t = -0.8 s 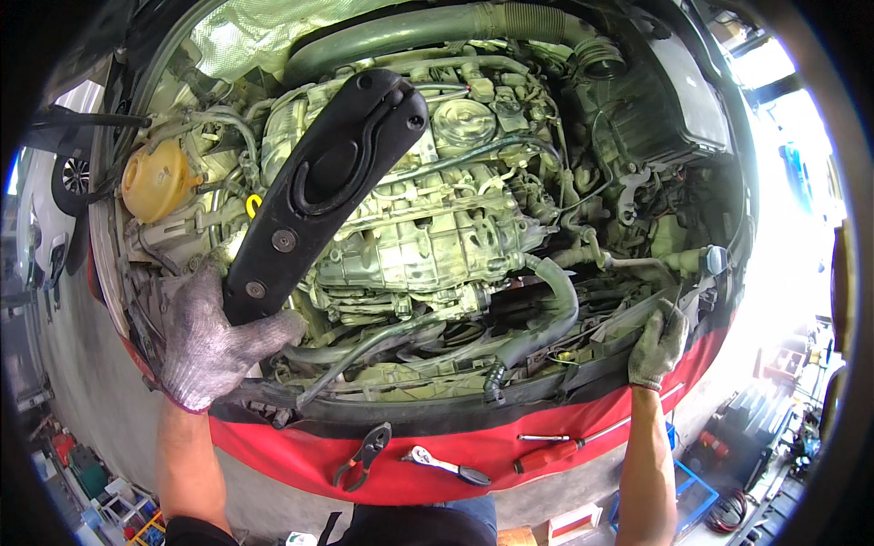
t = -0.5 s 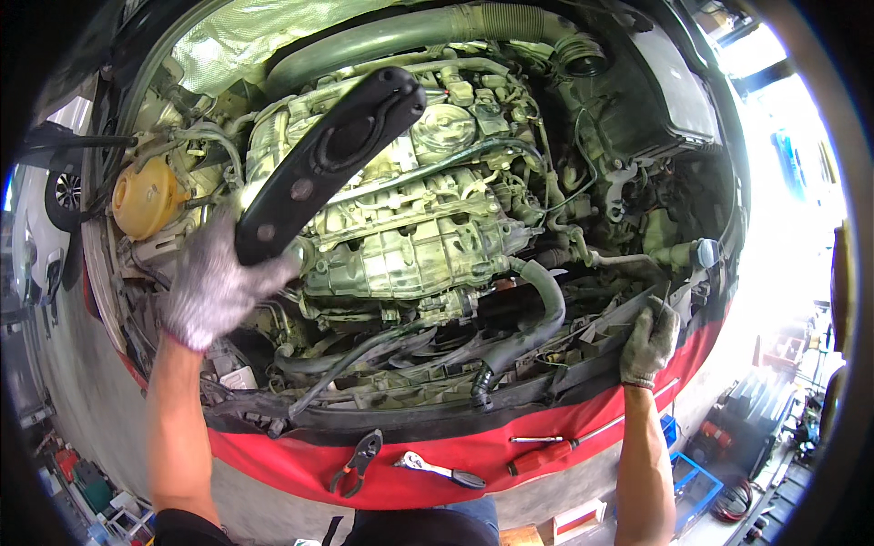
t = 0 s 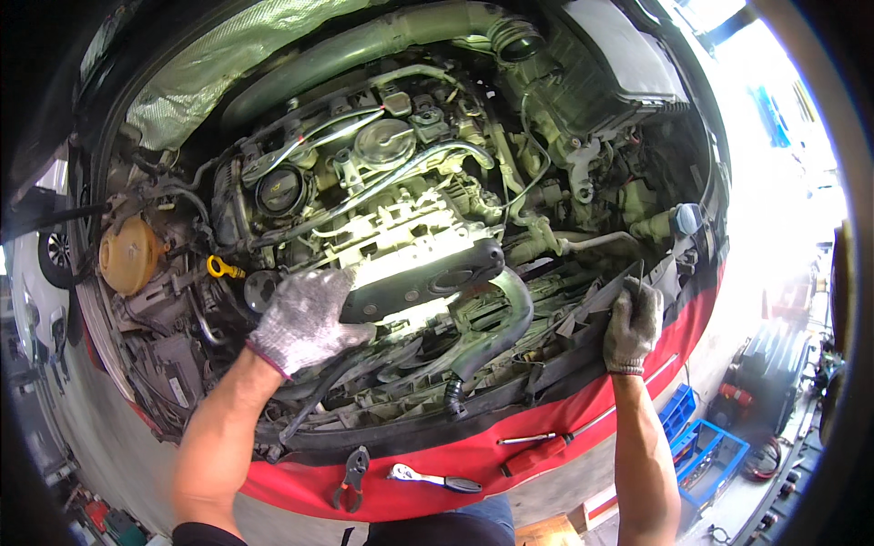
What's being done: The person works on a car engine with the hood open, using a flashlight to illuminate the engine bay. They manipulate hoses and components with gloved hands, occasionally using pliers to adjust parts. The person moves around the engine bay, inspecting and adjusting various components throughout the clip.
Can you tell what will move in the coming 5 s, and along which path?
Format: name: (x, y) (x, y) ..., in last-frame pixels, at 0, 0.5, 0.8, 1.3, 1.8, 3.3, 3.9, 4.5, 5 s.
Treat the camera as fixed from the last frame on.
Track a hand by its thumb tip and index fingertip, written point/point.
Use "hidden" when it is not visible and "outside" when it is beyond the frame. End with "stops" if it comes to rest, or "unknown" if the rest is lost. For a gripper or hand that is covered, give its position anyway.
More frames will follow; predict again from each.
black LED work light: (417, 283) (435, 234) (435, 236) (492, 231) (477, 246) stops
thin metal pick tool: (639, 281) (634, 271) (635, 275) (607, 320) (608, 341) (608, 342) (648, 333) (715, 207) (709, 226)
thin black vacuum hose: (545, 156) (545, 156) (545, 156) (545, 156) (545, 156) (484, 91) (531, 138) stops
left hand: (370, 329)/(348, 273) (391, 278)/(374, 225) (408, 291)/(392, 237) (506, 230)/(484, 204) (515, 150)/(491, 153) (484, 162)/(488, 142) (507, 201)/(477, 206) (498, 186)/(492, 200) (577, 205)/(558, 181)
right hand: (627, 295)/(628, 284) (624, 287)/(630, 280) (626, 294)/(634, 288) (607, 338)/(621, 313) (607, 350)/(620, 318) (605, 343)/(611, 317) (655, 352)/(653, 323) (716, 226)/(718, 213) (722, 223)/(724, 213)

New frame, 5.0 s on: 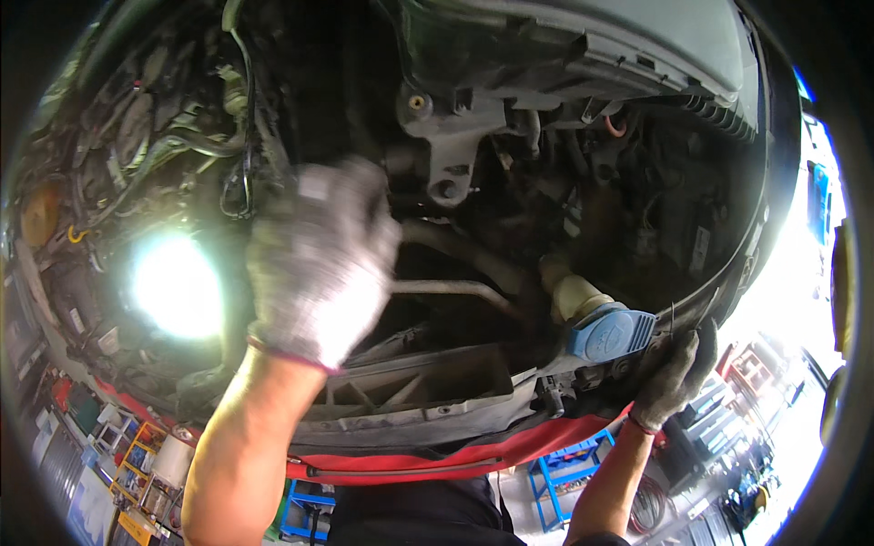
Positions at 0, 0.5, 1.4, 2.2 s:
thin metal pick tool: (673, 325) (677, 331) (672, 317) (697, 305)
left hand: (385, 227)/(358, 177) (516, 327)/(509, 320) (536, 315)/(530, 312) (315, 195)/(272, 195)

